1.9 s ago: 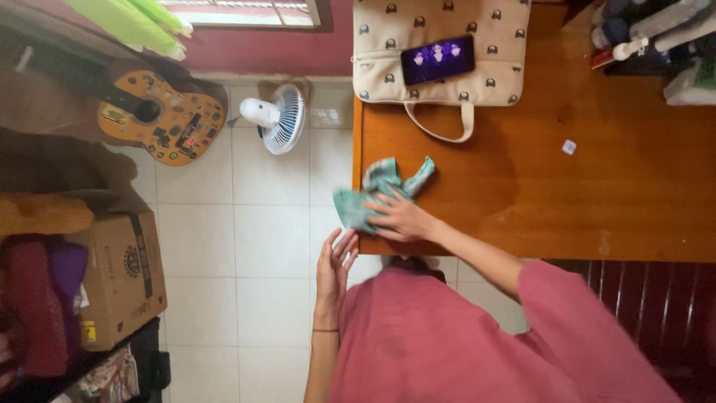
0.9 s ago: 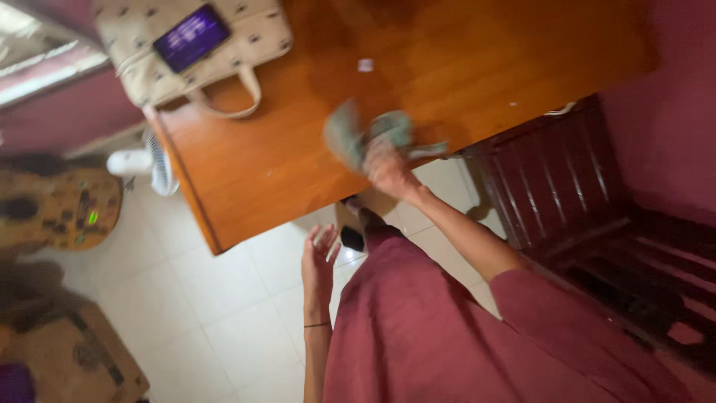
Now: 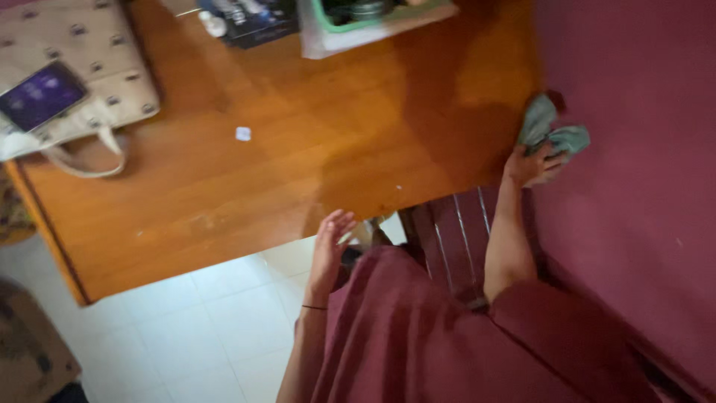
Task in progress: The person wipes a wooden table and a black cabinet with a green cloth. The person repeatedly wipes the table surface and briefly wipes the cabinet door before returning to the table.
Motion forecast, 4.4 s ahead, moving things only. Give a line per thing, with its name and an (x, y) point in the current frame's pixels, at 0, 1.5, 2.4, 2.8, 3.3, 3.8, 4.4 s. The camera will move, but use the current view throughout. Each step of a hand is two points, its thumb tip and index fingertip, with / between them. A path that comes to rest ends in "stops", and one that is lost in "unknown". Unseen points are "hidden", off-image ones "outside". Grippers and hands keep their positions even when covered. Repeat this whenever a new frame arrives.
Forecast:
green cloth: (550, 129) (54, 192) (301, 197) (422, 167) (371, 163) (253, 113) (114, 263)
left hand: (327, 221)/(338, 211) (68, 352)/(85, 332) (219, 242)/(238, 231) (348, 220)/(354, 210) (327, 229)/(330, 220) (238, 273)/(237, 262) (128, 293)/(98, 282)
right hand: (515, 141)/(545, 134) (63, 215)/(56, 202) (308, 213)/(304, 208) (433, 187)/(436, 174) (378, 170)/(370, 161) (254, 126)/(249, 110) (222, 225)/(225, 211)

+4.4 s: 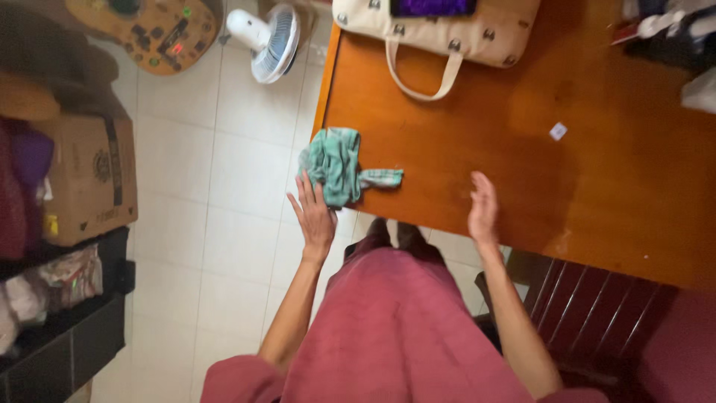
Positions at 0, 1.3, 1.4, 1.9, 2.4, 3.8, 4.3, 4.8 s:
green cloth: (338, 167) (680, 210) (701, 231) (678, 202) (562, 117) (570, 138) outside (570, 155)
left hand: (334, 201)/(320, 178) (677, 240)/(677, 207) (708, 274)/(710, 240) (583, 266)/(576, 250) (458, 255)/(452, 242) (597, 156)/(588, 127) (621, 211)/(613, 198) (493, 231)/(492, 218)
right hand: (478, 187)/(474, 172) (647, 248)/(689, 226) (674, 251)/(712, 231) (678, 218)/(689, 198) (531, 143)/(540, 125) (611, 224)/(644, 215) outside (583, 158)/(582, 148)

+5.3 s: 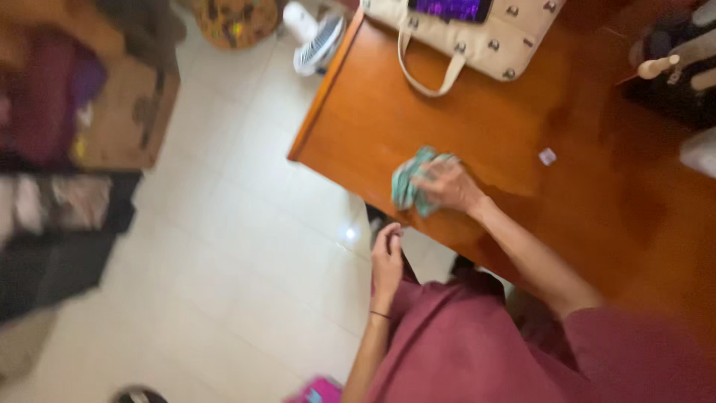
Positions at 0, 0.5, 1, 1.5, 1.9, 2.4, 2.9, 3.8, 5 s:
green cloth: (420, 181) (386, 128) (596, 157) outside (692, 295) (542, 151) (404, 144) (525, 171) (567, 192)
left hand: (395, 236)/(394, 224) (407, 148)/(396, 117) (584, 213)/(606, 187) (613, 287)/(621, 271) (583, 297)/(585, 282) (394, 284)/(392, 272) (386, 217)/(365, 188) (520, 203)/(532, 184) (448, 329)/(449, 315)
right hand: (425, 178)/(419, 162) (536, 216)/(526, 202) (612, 319)/(632, 318) (705, 348)/outside (688, 305)/outside (506, 161)/(527, 142) (385, 162)/(388, 143) (564, 314)/(589, 317) (530, 199)/(546, 181)

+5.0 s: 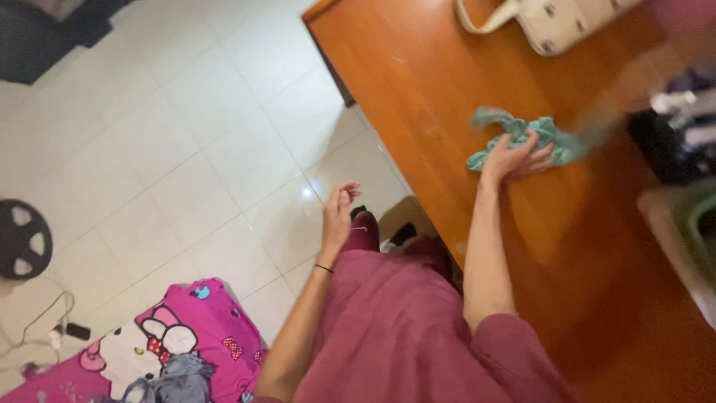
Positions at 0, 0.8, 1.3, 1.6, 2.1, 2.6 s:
green cloth: (526, 142) outside (382, 9) (378, 17) (464, 52) (542, 209)
left hand: (345, 191)/(355, 184) (365, 15)/outside (375, 9)/outside (373, 24)/(389, 13) (415, 20)/(431, 9) (488, 111)/(503, 110)
right hand: (491, 134)/(514, 122) outside (457, 56)/(483, 42) (457, 64)/(478, 52) (415, 69)/(436, 54) (525, 206)/(549, 217)

